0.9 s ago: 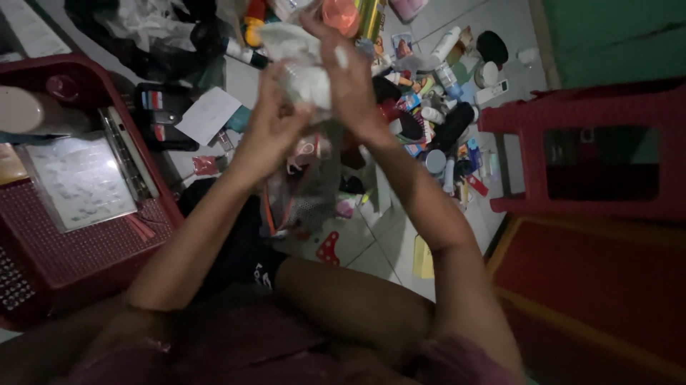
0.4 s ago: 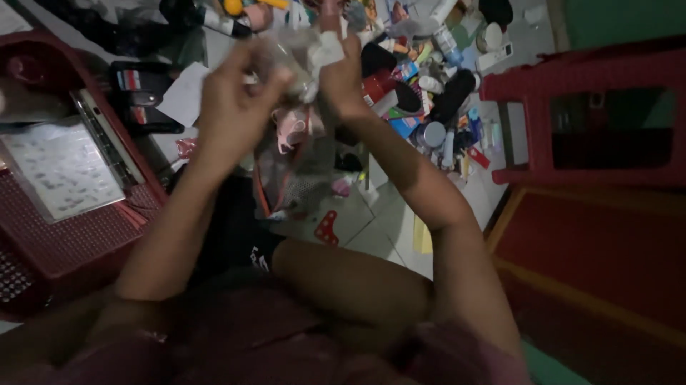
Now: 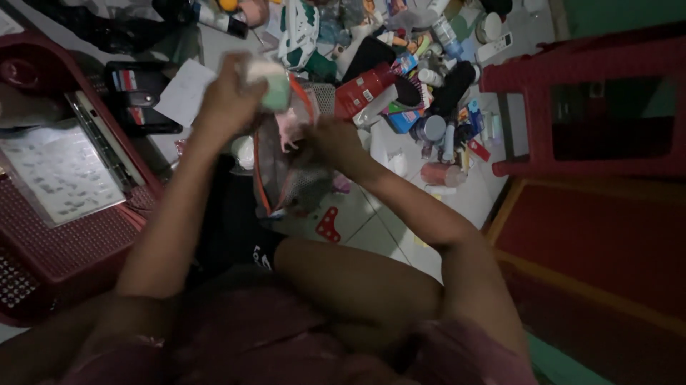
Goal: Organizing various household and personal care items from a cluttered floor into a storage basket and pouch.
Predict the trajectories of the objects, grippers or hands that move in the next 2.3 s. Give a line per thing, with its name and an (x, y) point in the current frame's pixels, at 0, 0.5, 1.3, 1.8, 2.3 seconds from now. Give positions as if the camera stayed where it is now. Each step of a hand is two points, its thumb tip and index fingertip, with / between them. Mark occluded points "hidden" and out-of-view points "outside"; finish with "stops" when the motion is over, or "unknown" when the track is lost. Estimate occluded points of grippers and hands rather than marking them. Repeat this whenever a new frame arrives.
crumpled white wipe: hidden hidden (312, 121) (353, 79) (381, 74)
mesh pouch with orange zipper: (292, 158) (281, 152) (288, 140) (286, 163) (286, 163)
small pink jar with white label: (253, 11) (253, 11) (276, 30) (295, 45) (300, 77)
left hand: (265, 85)/(245, 57) (313, 140)/(318, 122) (260, 15)/outside (305, 80)/(286, 22) (306, 110)/(287, 49)
right hand: (314, 147)/(305, 131) (325, 148)/(319, 137) (310, 131)/(308, 114) (384, 61)/(376, 40) (421, 86)/(420, 35)

